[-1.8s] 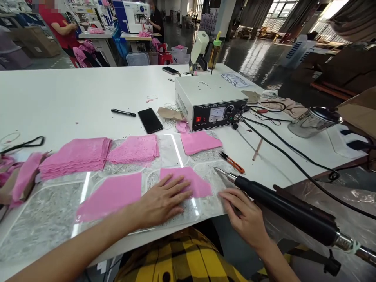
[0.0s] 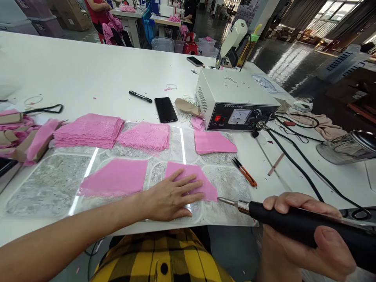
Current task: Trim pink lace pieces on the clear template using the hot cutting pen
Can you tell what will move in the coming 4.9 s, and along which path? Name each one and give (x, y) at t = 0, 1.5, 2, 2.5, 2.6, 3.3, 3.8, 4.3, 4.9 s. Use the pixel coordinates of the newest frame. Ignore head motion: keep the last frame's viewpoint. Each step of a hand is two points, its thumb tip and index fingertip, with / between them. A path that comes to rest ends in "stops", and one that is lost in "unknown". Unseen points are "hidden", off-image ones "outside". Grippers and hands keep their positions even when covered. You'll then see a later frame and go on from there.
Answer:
black hot cutting pen: (311, 227) (253, 201) (221, 199) (215, 200) (213, 200) (186, 193) (187, 187) stops
left hand: (191, 216)/(205, 196) (144, 190)/(169, 187) (154, 192)/(170, 191) (154, 193)/(169, 191) (154, 193)/(169, 191) (119, 207)/(133, 191) (117, 209)/(132, 194) (118, 214)/(132, 196) (121, 216)/(136, 200)
right hand: (314, 227)/(307, 210) (278, 198)/(250, 181) (224, 204)/(211, 182) (210, 200)/(202, 185) (207, 201)/(201, 186) (185, 197)/(177, 179) (182, 185)/(174, 172) stops

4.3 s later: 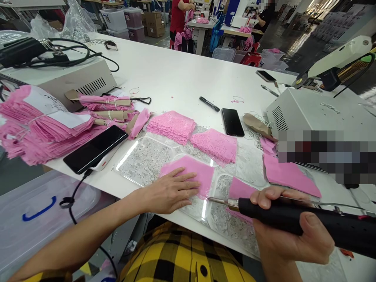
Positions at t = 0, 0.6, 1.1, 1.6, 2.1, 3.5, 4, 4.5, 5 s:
black hot cutting pen: (304, 221) (308, 223) (309, 221) (306, 221) (309, 223) (290, 213) (231, 193) (234, 191) (246, 188)
left hand: (191, 204)/(201, 193) (192, 207)/(206, 198) (192, 209)/(205, 199) (192, 210)/(206, 200) (191, 212)/(205, 203) (162, 176)/(176, 170) (159, 174)/(163, 174) (161, 173)/(162, 176) (166, 171)/(164, 173)
right hand: (304, 217)/(287, 198) (307, 217)/(288, 198) (310, 215)/(292, 197) (302, 214)/(286, 197) (312, 219)/(292, 198) (310, 214)/(291, 197) (241, 189)/(232, 178) (239, 188)/(232, 175) (265, 187)/(256, 178)

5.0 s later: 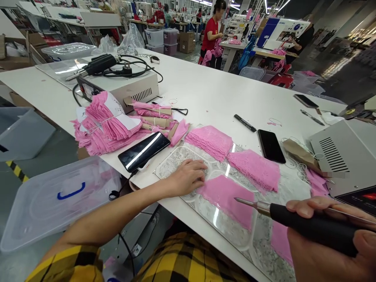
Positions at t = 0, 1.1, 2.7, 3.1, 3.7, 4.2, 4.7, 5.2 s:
black hot cutting pen: (323, 230) outside hidden hidden (296, 222) (264, 205) (261, 203) (259, 202)
left hand: (203, 183)/(201, 184) (226, 194)/(233, 190) (184, 181)/(204, 187) (185, 182)/(204, 187) (186, 182)/(203, 189) (188, 183)/(205, 189) stops
right hand: (357, 236)/(339, 221) outside/(370, 229) unknown

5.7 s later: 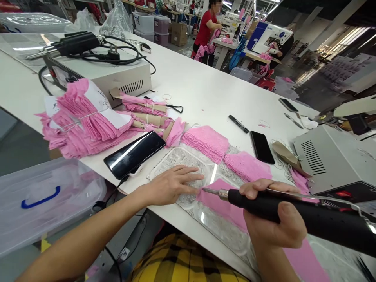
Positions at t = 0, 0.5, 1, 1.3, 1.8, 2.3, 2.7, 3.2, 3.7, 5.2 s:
black hot cutting pen: (291, 211) (283, 207) (349, 217) outside outside outside outside (329, 199) (312, 193) (298, 199)
left hand: (180, 186)/(198, 194) (180, 185)/(198, 194) (181, 181)/(200, 189) (206, 192)/(219, 194) (228, 203)/(237, 201) (218, 195)/(226, 194) (216, 195)/(224, 193) (212, 200)/(218, 196) (212, 200)/(218, 195) (195, 208)/(206, 204)
right hand: (278, 202)/(272, 191) (273, 199)/(267, 190) (334, 203)/(324, 195) (374, 220)/(359, 211) (369, 218)/(362, 213) (356, 213)/(348, 206) (359, 211)/(353, 205) (306, 182)/(302, 178) (291, 177)/(287, 176) (280, 184)/(277, 182)

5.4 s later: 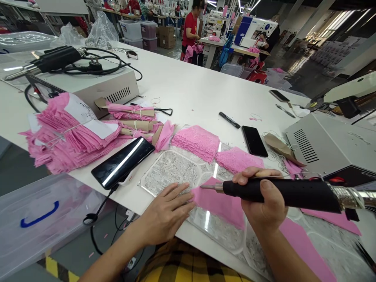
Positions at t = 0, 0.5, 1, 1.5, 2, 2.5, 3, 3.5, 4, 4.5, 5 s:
black hot cutting pen: (280, 193) (322, 194) (314, 191) (336, 198) (335, 196) outside (374, 225) outside outside outside outside
left hand: (186, 212)/(198, 205) (183, 210)/(199, 204) (184, 208)/(199, 203) (183, 208)/(199, 203) (183, 207)/(200, 203) (184, 208)/(200, 203) (185, 207)/(200, 203) (183, 208)/(200, 203) (184, 208)/(200, 202) (247, 239)/(268, 239) (274, 254)/(282, 247)
right hand: (260, 180)/(259, 180) (303, 179)/(295, 176) (292, 175)/(288, 175) (312, 180)/(308, 180) (309, 179)/(305, 180) (349, 206)/(343, 203) (342, 206)/(335, 202) (358, 219)/(350, 215) (360, 220)/(348, 216) outside outside

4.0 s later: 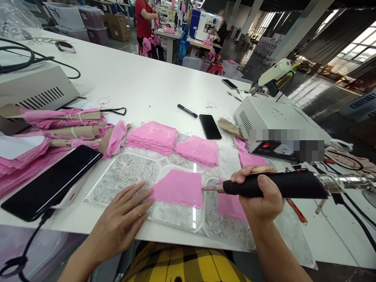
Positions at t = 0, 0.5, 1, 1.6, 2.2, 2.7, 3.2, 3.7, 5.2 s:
black hot cutting pen: (275, 186) (324, 187) (312, 181) (319, 186) (309, 186) (314, 194) (350, 195) (338, 194) (356, 199)
left hand: (142, 211)/(157, 200) (200, 220)/(215, 213) (224, 223)/(230, 214) (223, 226)/(228, 216) (223, 227)/(229, 219) (224, 228)/(229, 219) (224, 227)/(231, 219) (221, 226)/(231, 218) (218, 224)/(230, 218)
right hand: (262, 177)/(257, 176) (307, 176)/(300, 174) (292, 170)/(286, 168) (297, 175)/(292, 174) (290, 178)/(286, 177) (294, 187)/(288, 185) (332, 185)/(324, 183) (319, 181)/(312, 180) (335, 186)/(328, 185)

